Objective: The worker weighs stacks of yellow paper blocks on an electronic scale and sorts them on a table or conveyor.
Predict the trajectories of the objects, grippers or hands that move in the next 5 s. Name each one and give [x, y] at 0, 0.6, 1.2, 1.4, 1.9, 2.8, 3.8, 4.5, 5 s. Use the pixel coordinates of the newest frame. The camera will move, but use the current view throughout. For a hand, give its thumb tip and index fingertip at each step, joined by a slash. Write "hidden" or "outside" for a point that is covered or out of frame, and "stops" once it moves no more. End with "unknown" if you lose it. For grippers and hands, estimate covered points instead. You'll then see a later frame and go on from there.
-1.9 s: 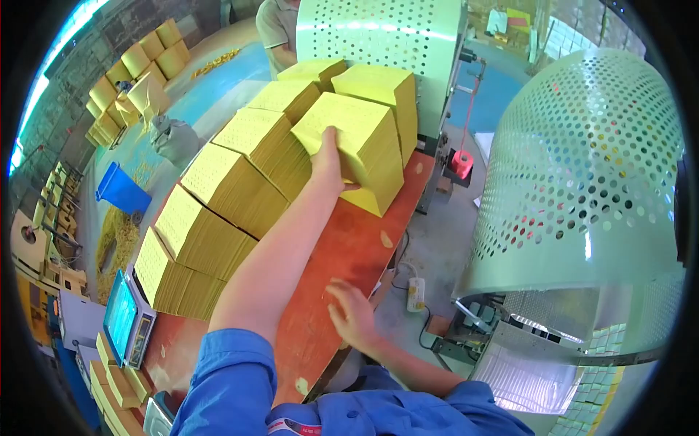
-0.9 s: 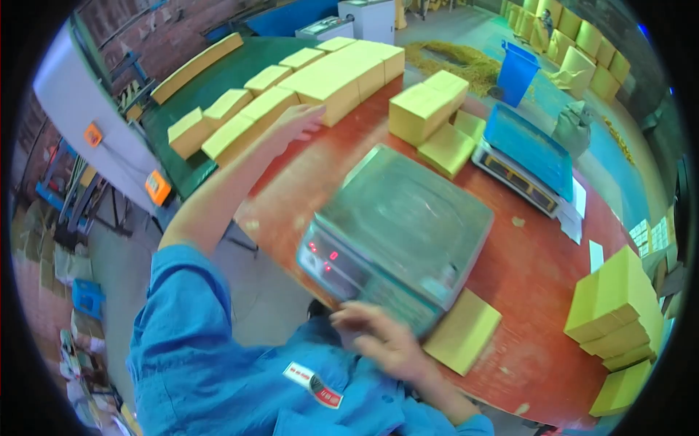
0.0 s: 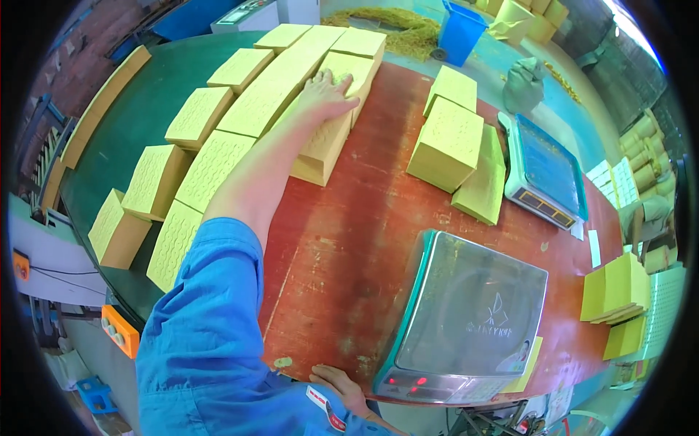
yellow paper block: [317, 150] [309, 355] [305, 373] [280, 412] [525, 341] [513, 339] stops
yellow paper block: [345, 87] [370, 272] [378, 357] [378, 357] [378, 357] [320, 330] [273, 390] [538, 260] [532, 262]
left hand: [354, 98]/[348, 74] [354, 302]/[347, 248] [309, 396]/[277, 358] outside/[262, 387] [456, 321]/[512, 306] [292, 352]/[326, 318] [242, 408]/[249, 373] [589, 284]/[543, 247] [584, 292]/[536, 241]
right hand: [317, 393]/[310, 375] [322, 415]/[311, 405] [325, 401]/[309, 376] outside/[316, 413] [516, 363]/[556, 332] [423, 430]/[446, 418] [322, 416]/[336, 378] [580, 277]/[553, 287] [577, 287]/[549, 293]

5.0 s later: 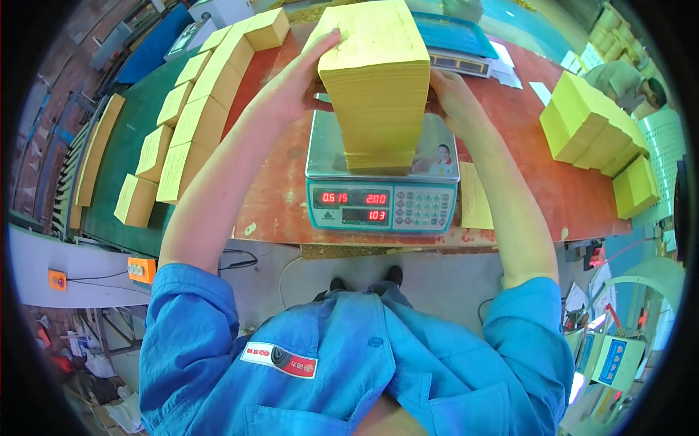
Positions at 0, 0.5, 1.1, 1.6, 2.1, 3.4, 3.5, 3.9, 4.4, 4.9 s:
yellow paper block: [379, 147] [373, 141] [372, 137] [372, 137] [372, 137] [345, 159] [361, 167] [526, 197] [598, 202] [612, 199]
yellow paper block: [374, 68] [362, 68] [366, 96] [366, 96] [366, 96] [309, 103] [317, 107] [508, 152] [611, 171] [627, 171]
left hand: [341, 32]/[347, 48] [333, 68]/[354, 66] [276, 258]/[251, 247] [258, 238]/[237, 228] [227, 118]/[234, 101] [292, 66]/[306, 79] [296, 71]/[315, 84] [524, 135]/[517, 139] [621, 171]/[607, 169] [634, 169]/[620, 175]
right hand: [421, 62]/[405, 81] [411, 65]/[388, 68] [527, 196]/[528, 187] [522, 199]/[524, 188] [522, 199]/[523, 189] [371, 183]/[347, 183] [393, 189]/[369, 185] [561, 213]/[547, 203] [613, 227]/[608, 223] [593, 232]/[600, 228]

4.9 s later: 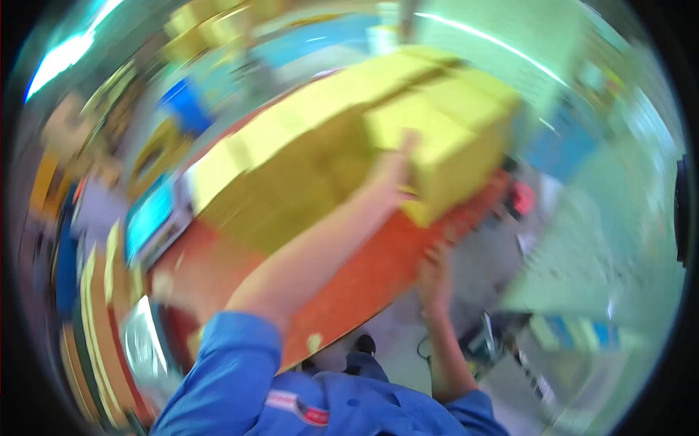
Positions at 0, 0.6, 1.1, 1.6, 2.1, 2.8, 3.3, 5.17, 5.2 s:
yellow paper block: [421, 142] [434, 149] stops
yellow paper block: hidden [101, 257] [101, 257] [107, 251] [120, 243] [137, 373] [147, 409] [129, 353] [129, 353]
yellow paper block: [114, 381] [114, 381] [114, 381] [114, 381] [114, 381] [114, 381] [114, 381] [152, 397] [151, 400]
left hand: [415, 134]/[417, 155] [122, 332]/[132, 326] [99, 350]/[104, 348] [101, 246]/[95, 243] [119, 241]/[111, 232] [143, 385]/[125, 366] [138, 421]/[139, 406] [145, 415]/[153, 406] [142, 415]/[148, 404]
right hand: [425, 265]/[437, 248] [199, 345]/[183, 329] [164, 413]/[151, 403] [168, 400]/[162, 388] [174, 405]/[172, 395] [189, 429]/[188, 428] [166, 425]/[165, 417] [141, 396]/[145, 387] [142, 398]/[147, 390]

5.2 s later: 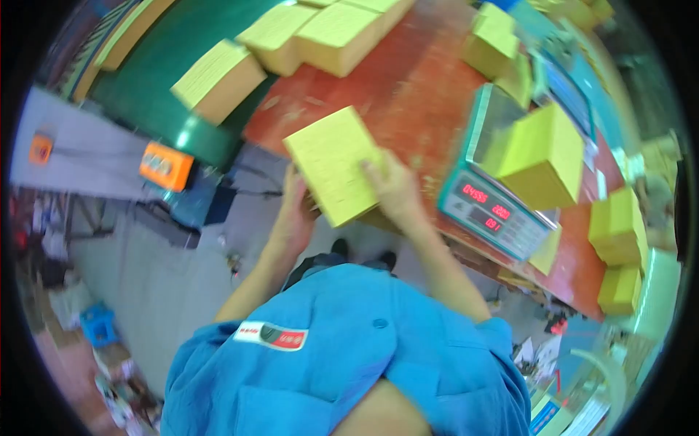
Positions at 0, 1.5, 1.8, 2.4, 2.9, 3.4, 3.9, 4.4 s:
yellow paper block: [540, 156] [540, 156] [540, 156] [540, 156] [540, 156] [540, 156] [540, 156] [531, 181]
yellow paper block: [336, 166] [560, 117] [561, 118] [522, 117] [522, 117] [522, 117] [522, 117] [530, 113]
left hand: [297, 177]/[307, 162] [585, 95]/[561, 94] [550, 62]/[543, 76] [524, 109]/[503, 85] [356, 168]/[350, 142] [357, 169]/[350, 142] [549, 36]/[532, 55] [565, 93]/[551, 106]
right hand: [363, 164]/[370, 155] [585, 143]/[568, 144] [589, 155]/[572, 144] [585, 143]/[569, 125] [556, 243]/[563, 234] [557, 244]/[563, 236] [568, 127]/[555, 117] [541, 216]/[537, 201]

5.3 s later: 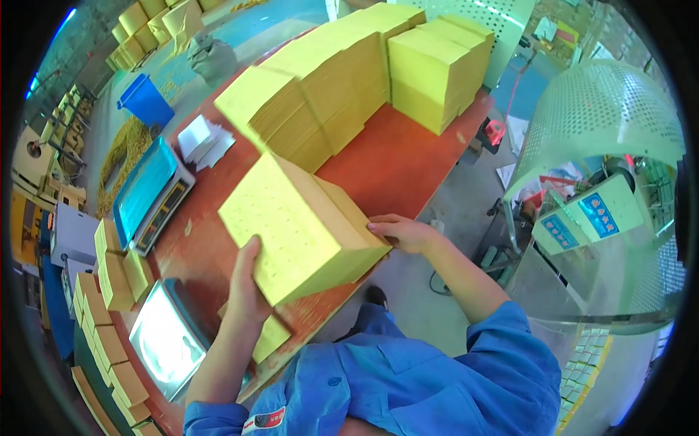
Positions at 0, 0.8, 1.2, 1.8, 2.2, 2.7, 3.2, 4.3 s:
yellow paper block: [344, 234] [417, 130] [398, 136] stops
yellow paper block: [286, 229] [402, 84] [394, 103] stops
yellow paper block: [126, 388] [126, 388] [126, 388] [127, 379] [158, 402] [165, 416] [146, 353] [163, 362]
yellow paper block: [109, 351] [109, 351] [109, 351] [109, 351] [109, 351] [109, 351] [109, 351] [207, 417]
left hand: [251, 240]/[273, 230] [400, 71]/[393, 79] [172, 248]/[161, 238] [125, 376]/[111, 377] [172, 413]/[146, 398] outside/[166, 418] [159, 390]/[182, 386] outside
right hand: [370, 224]/[358, 228] [445, 164]/[440, 156] [300, 269]/[285, 267] outside [228, 432]/[230, 429] outside/[171, 433] [165, 368]/[139, 358] [177, 424]/[170, 410]

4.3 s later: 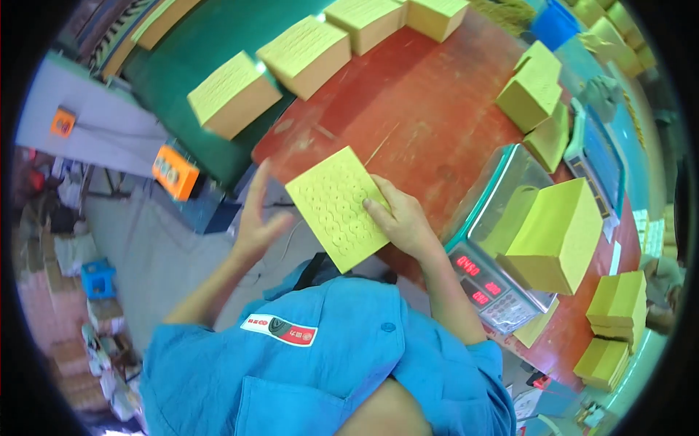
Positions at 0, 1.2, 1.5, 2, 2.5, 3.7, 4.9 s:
yellow paper block: [552, 234] [552, 234] [552, 234] [552, 234] [520, 217] [505, 187] [492, 215]
yellow paper block: [341, 208] [568, 158] [564, 164] [562, 163] [551, 145] [530, 161] [501, 142]
left hand: [291, 215]/[270, 164] [626, 195]/[603, 179] [620, 199]/[594, 177] [615, 176]/[584, 165] [531, 132]/[544, 150] [335, 188]/[322, 160] [599, 198]/[578, 197]
right hand: [369, 205]/[377, 178] [619, 242]/[601, 230] [609, 241]/[594, 231] [596, 241]/[581, 228] [599, 200]/[576, 186] [553, 321]/[563, 316] [557, 269]/[568, 254]

